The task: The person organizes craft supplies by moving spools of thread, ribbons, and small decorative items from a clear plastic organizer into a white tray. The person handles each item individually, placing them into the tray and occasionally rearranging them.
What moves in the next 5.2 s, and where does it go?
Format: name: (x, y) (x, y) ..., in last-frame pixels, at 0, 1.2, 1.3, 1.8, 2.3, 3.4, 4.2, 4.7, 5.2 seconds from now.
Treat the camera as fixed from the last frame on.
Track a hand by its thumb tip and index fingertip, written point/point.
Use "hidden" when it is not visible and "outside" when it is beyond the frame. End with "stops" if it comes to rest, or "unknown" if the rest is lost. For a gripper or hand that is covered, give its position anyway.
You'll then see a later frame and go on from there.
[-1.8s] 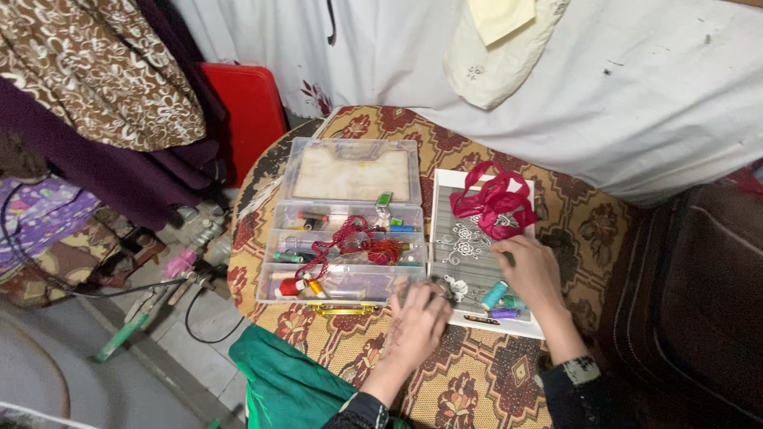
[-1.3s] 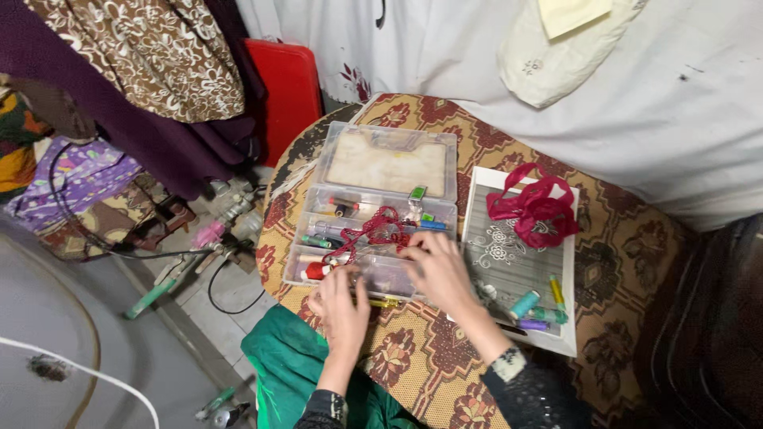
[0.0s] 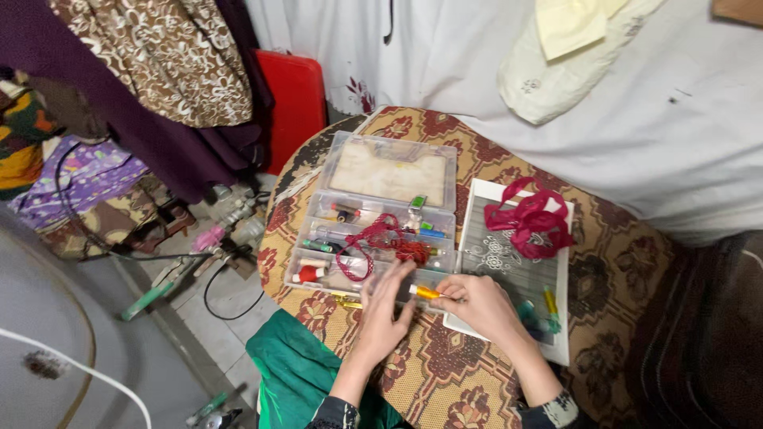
orange-yellow thread spool: (424, 292) (530, 259) stops
olive green thread spool: (433, 251) (433, 251) (433, 251) (433, 251) (433, 251) (433, 251) (433, 251) (433, 251) (461, 249)
left hand: (413, 304)/(411, 263) (487, 285)/(485, 276) (501, 288)/(497, 280) (504, 261)/(509, 249) (472, 252)/(472, 260) (459, 264)/(457, 251) (400, 277)/(397, 259) (430, 279)/(417, 254) (415, 275)/(399, 250)
right hand: (435, 303)/(440, 294) (474, 308)/(472, 259) (466, 297)/(460, 261) (517, 282)/(503, 274) (745, 238)/(723, 233) (548, 254)/(542, 249) (452, 261)/(451, 247) (447, 259)/(449, 256) (467, 263)/(473, 249)

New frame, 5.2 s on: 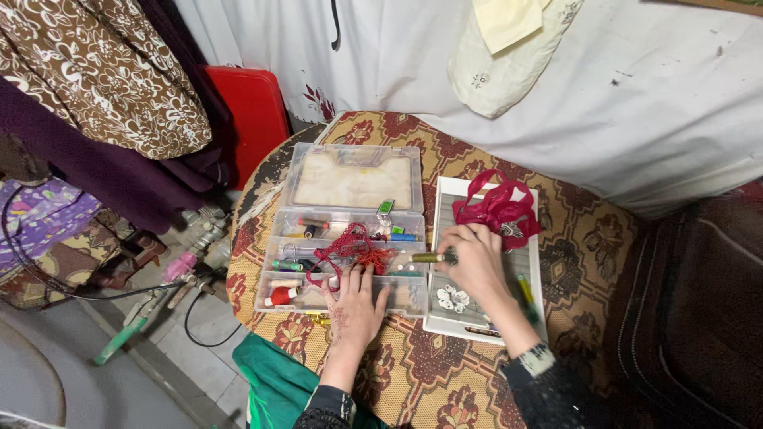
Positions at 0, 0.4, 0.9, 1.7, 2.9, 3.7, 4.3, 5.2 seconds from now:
olive green thread spool: (427, 257) (447, 259) (484, 288) (496, 299) stops
left hand: (385, 288)/(367, 264) (422, 277)/(418, 262) (404, 281)/(400, 278) (420, 277)/(417, 274) (461, 275)/(472, 284) (461, 240)/(478, 233) (372, 260)/(380, 256) (325, 259)/(320, 264)
right hand: (436, 270)/(439, 255) (459, 272)/(463, 262) (489, 300)/(495, 288) (376, 313)/(381, 284) (754, 221)/(730, 231) (515, 257)/(495, 257) (547, 240)/(526, 243) (504, 276)/(494, 278)

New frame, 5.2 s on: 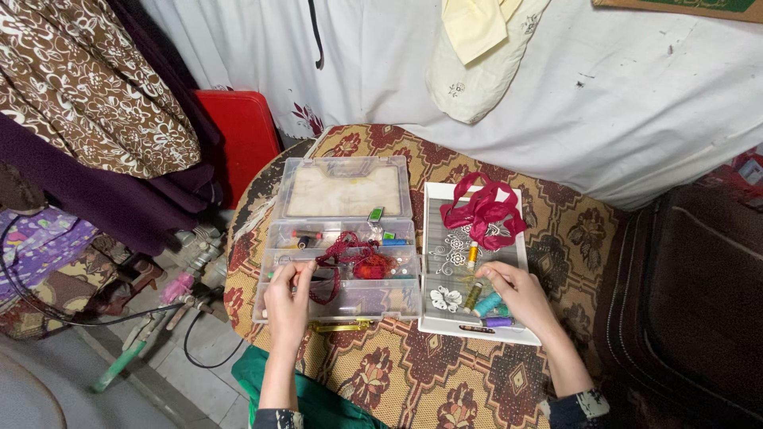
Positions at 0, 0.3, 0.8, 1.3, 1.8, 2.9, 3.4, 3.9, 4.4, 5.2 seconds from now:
left hand: (311, 267)/(306, 273) (311, 267)/(310, 273) (317, 260)/(327, 269) (369, 292)/(371, 292) (366, 292)/(370, 287) (395, 296)/(401, 289) (375, 283)/(384, 286) (381, 284)/(391, 277) (386, 293)/(385, 278) (328, 282)/(332, 273)
right hand: (485, 273)/(477, 276) (493, 274)/(488, 269) (491, 266)/(497, 262) (407, 293)/(397, 299) (432, 286)/(422, 293) (426, 297)/(414, 291) (416, 307)/(404, 302) (405, 302)/(401, 289) (410, 296)/(406, 291) (438, 285)/(429, 279)

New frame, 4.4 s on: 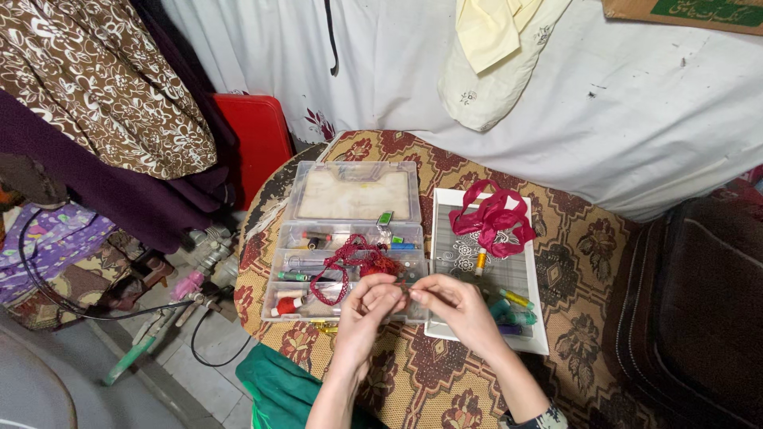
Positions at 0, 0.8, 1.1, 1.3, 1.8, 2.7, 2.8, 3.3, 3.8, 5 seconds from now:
orange-yellow thread spool: (480, 260) (480, 260) (480, 260) (480, 260) (480, 260) (480, 260) (480, 260) (493, 270) hidden (496, 284)
left hand: (393, 293)/(393, 279) (337, 280)/(341, 271) (328, 276)/(333, 272) (324, 287)/(325, 279) (316, 300)/(318, 291) (345, 306)/(342, 291) (351, 307)/(345, 290) (349, 296)/(342, 270) (358, 274)/(351, 265) (350, 294)/(359, 271)
right hand: (417, 297)/(413, 292) (445, 287)/(436, 281) (460, 275)/(450, 272) (494, 259)/(479, 257) (548, 242)/(544, 243) (509, 287)/(504, 285) (498, 276)/(487, 271) (493, 282)/(487, 272) (450, 259)/(445, 251) (397, 245)/(394, 235)

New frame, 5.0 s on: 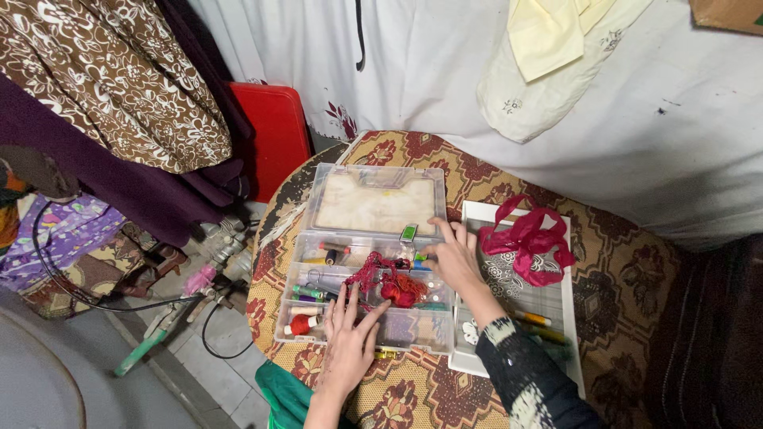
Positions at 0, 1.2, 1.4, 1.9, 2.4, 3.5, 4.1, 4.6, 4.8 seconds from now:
blue thread spool: (422, 263) (469, 270) (470, 280) (429, 314) (414, 307) (409, 313) (491, 293) (491, 334) (483, 339)
left hand: (375, 325)/(386, 301) (403, 311)/(416, 307) (382, 311)/(379, 300) (429, 315)/(428, 287) (407, 312)/(402, 284) (392, 307)/(391, 310) (449, 328)/(440, 314) (364, 314)/(366, 307) (329, 315)/(328, 305)
right hand: (425, 270)/(422, 258) (483, 266)/(464, 253) (485, 274)/(466, 261) (442, 301)/(432, 297) (437, 313)/(427, 304) (425, 339)/(424, 296) (506, 314)/(500, 295) (503, 327)/(489, 319) (474, 309)/(463, 298)

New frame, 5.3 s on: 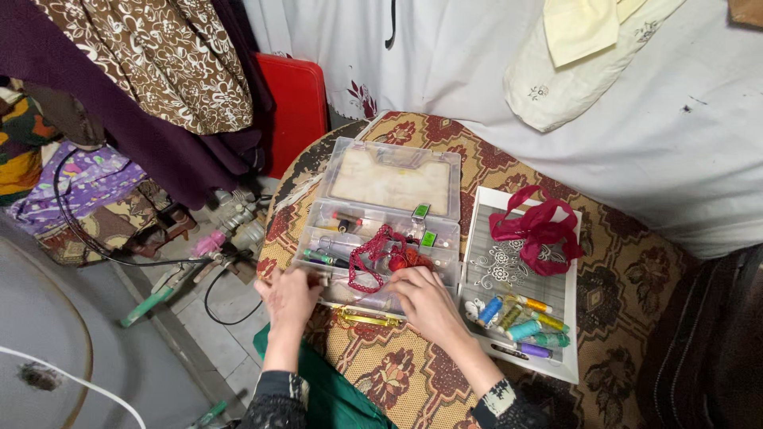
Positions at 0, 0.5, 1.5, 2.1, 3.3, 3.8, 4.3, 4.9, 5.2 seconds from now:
beige thread spool: hidden hidden (320, 282) (360, 265) (498, 326) stops
left hand: (318, 290)/(310, 277) (326, 279)/(338, 274) (324, 282)/(318, 278) (350, 275)/(366, 264) (497, 333)/(489, 316) (485, 291)/(472, 256) (485, 275)/(497, 278) (536, 246)/(547, 246) (537, 240)/(546, 243)
right hand: (400, 298)/(390, 289) (396, 300)/(389, 294) (409, 296)/(404, 285) (371, 301)/(376, 261) (502, 254)/(500, 254) (500, 264)/(496, 265) (565, 241)/(553, 247) (525, 283)/(512, 227) (515, 272)/(504, 290)

